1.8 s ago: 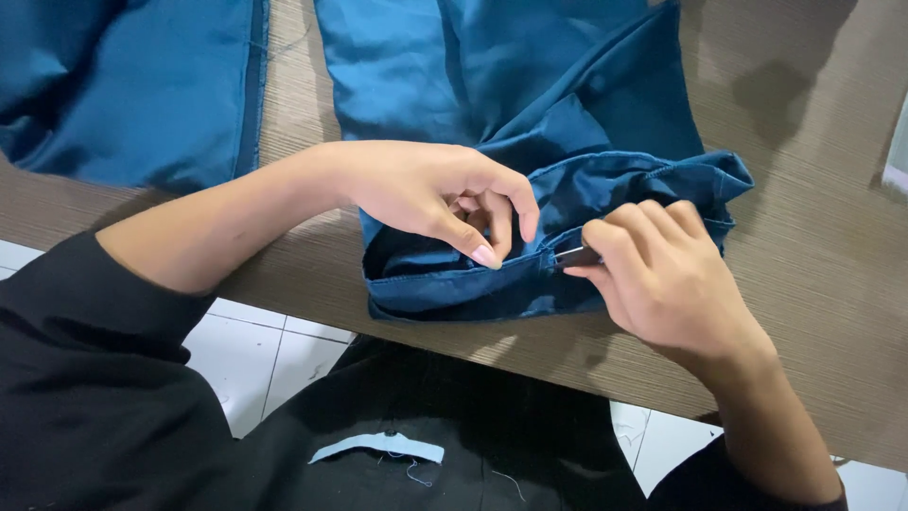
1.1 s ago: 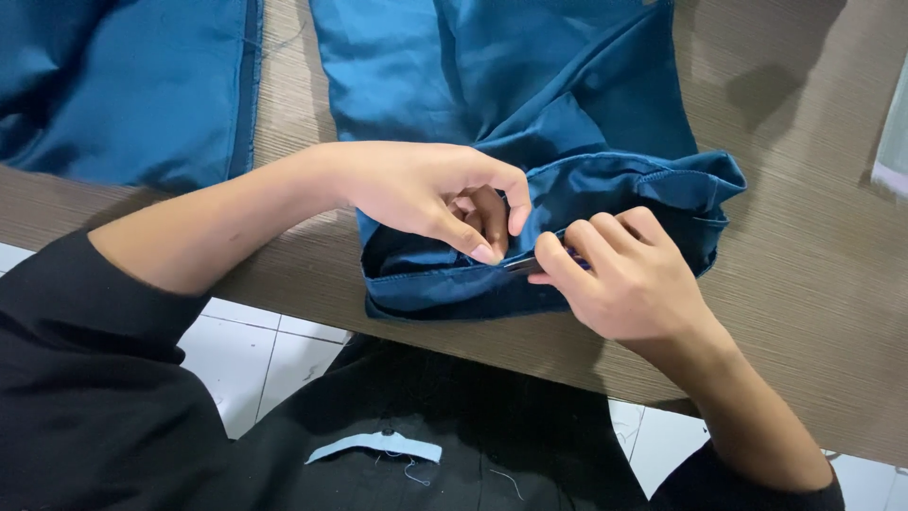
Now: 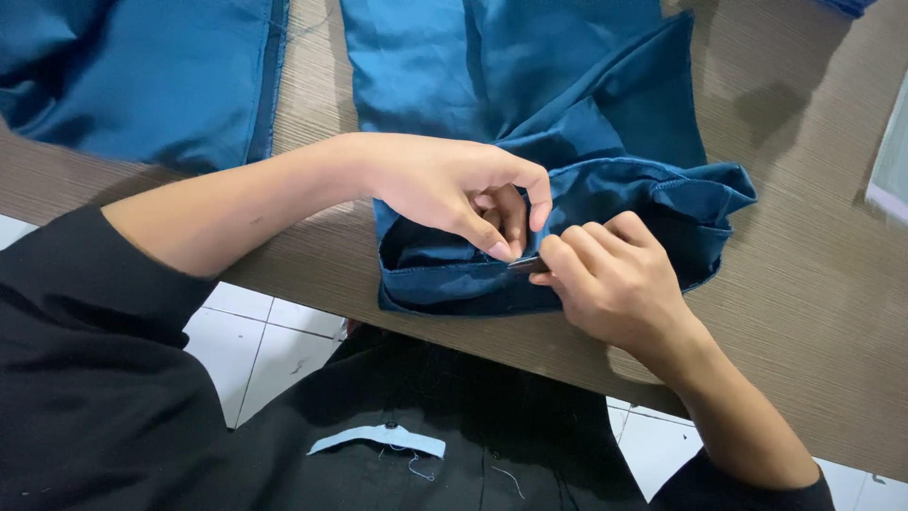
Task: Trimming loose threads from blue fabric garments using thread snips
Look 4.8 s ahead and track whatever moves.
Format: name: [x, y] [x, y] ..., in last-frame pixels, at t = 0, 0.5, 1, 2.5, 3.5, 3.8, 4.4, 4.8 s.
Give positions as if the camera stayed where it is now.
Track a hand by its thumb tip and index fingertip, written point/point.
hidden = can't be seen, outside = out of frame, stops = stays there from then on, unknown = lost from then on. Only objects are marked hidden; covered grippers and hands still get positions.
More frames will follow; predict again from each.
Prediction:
blue-handled thread snips: [538, 264] [555, 264] [541, 263] [509, 277] [513, 273] [526, 275] stops
left hand: [507, 257]/[532, 236] [506, 254]/[532, 239] [505, 254]/[532, 239] [489, 266]/[529, 235] [489, 267]/[531, 231] [489, 267]/[531, 231] [487, 265]/[527, 242] [486, 259]/[529, 239]
right hand: [529, 270]/[560, 263] [542, 267]/[574, 253] [528, 264]/[570, 264] [496, 289]/[530, 261] [502, 280]/[530, 271] [511, 281]/[539, 268] [513, 282]/[519, 244] [508, 280]/[544, 257]

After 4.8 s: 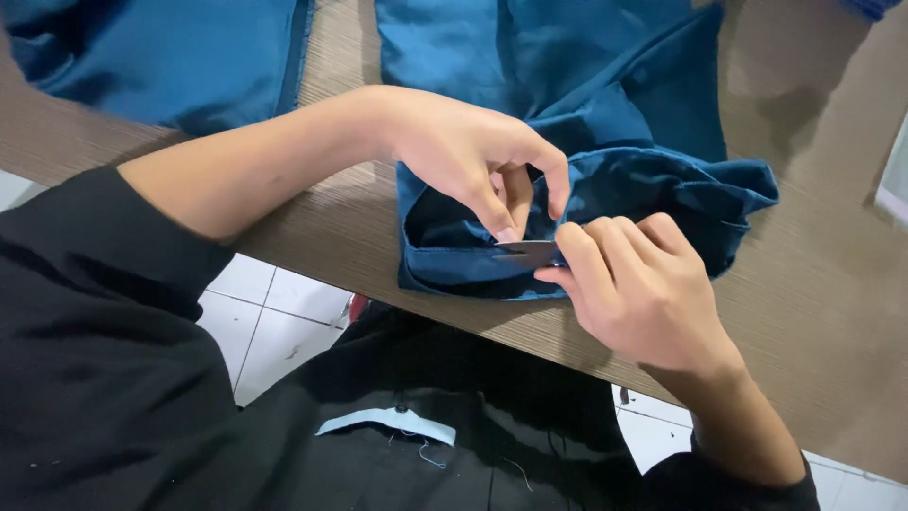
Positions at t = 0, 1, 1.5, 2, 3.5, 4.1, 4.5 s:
blue-handled thread snips: [548, 253] [530, 261] [555, 258] [570, 258] [520, 263] [483, 259] [483, 261]
right hand: [532, 263]/[569, 242] [517, 271]/[558, 263] [548, 275]/[576, 257] [566, 257]/[599, 259] [507, 268]/[543, 252] [476, 267]/[512, 236] [480, 270]/[510, 239]

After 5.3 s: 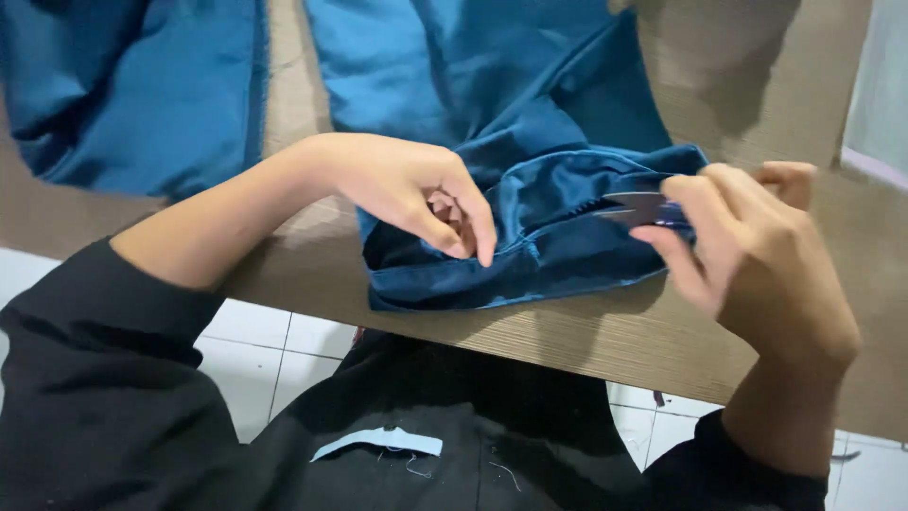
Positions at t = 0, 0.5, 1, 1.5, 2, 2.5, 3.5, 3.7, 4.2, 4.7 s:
blue-handled thread snips: [651, 209] [605, 224] [609, 223] [617, 233] [606, 237] [575, 242] [565, 243] [569, 240] stops
left hand: [463, 254]/[486, 267] [491, 269]/[469, 267] [540, 236]/[511, 239] [552, 236]/[535, 250] [545, 240]/[531, 253] [543, 238]/[528, 256] [535, 239]/[527, 257] [535, 240]/[524, 257] [533, 241]/[519, 253] [534, 239]/[517, 252]
right hand: [639, 228]/[674, 210] [594, 241]/[615, 222] [615, 232]/[620, 211] [612, 239]/[631, 231] [602, 241]/[623, 233] [577, 246]/[599, 238] [561, 234]/[595, 245] [569, 238]/[594, 237] [563, 233]/[600, 245] [569, 234]/[607, 247]

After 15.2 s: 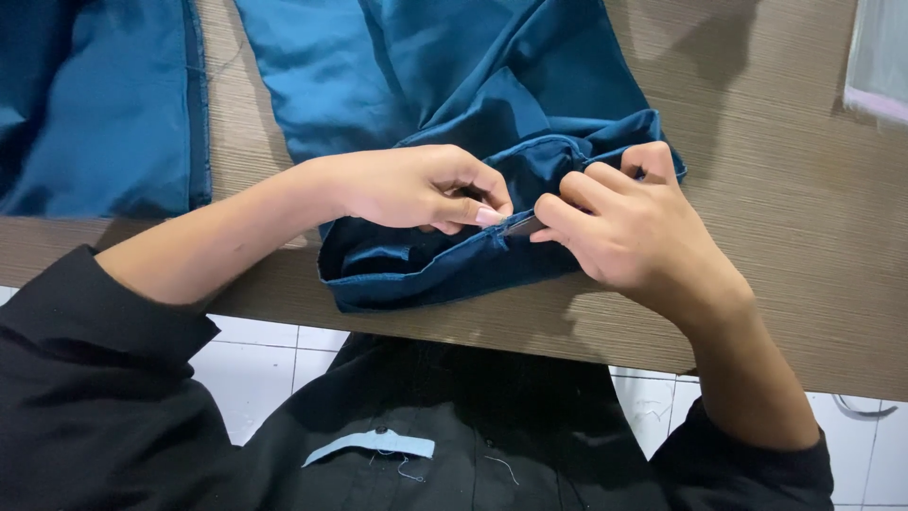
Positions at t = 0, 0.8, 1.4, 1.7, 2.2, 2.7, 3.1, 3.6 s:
blue-handled thread snips: [532, 224] [534, 225] [542, 224] [536, 225] [534, 226] [531, 226] [531, 226] [555, 215]
right hand: [529, 218]/[576, 234] [528, 220]/[578, 233] [543, 227]/[572, 223] [533, 225]/[572, 228] [527, 225]/[568, 229] [525, 222]/[566, 230] [526, 229]/[559, 224] [555, 222]/[574, 212]

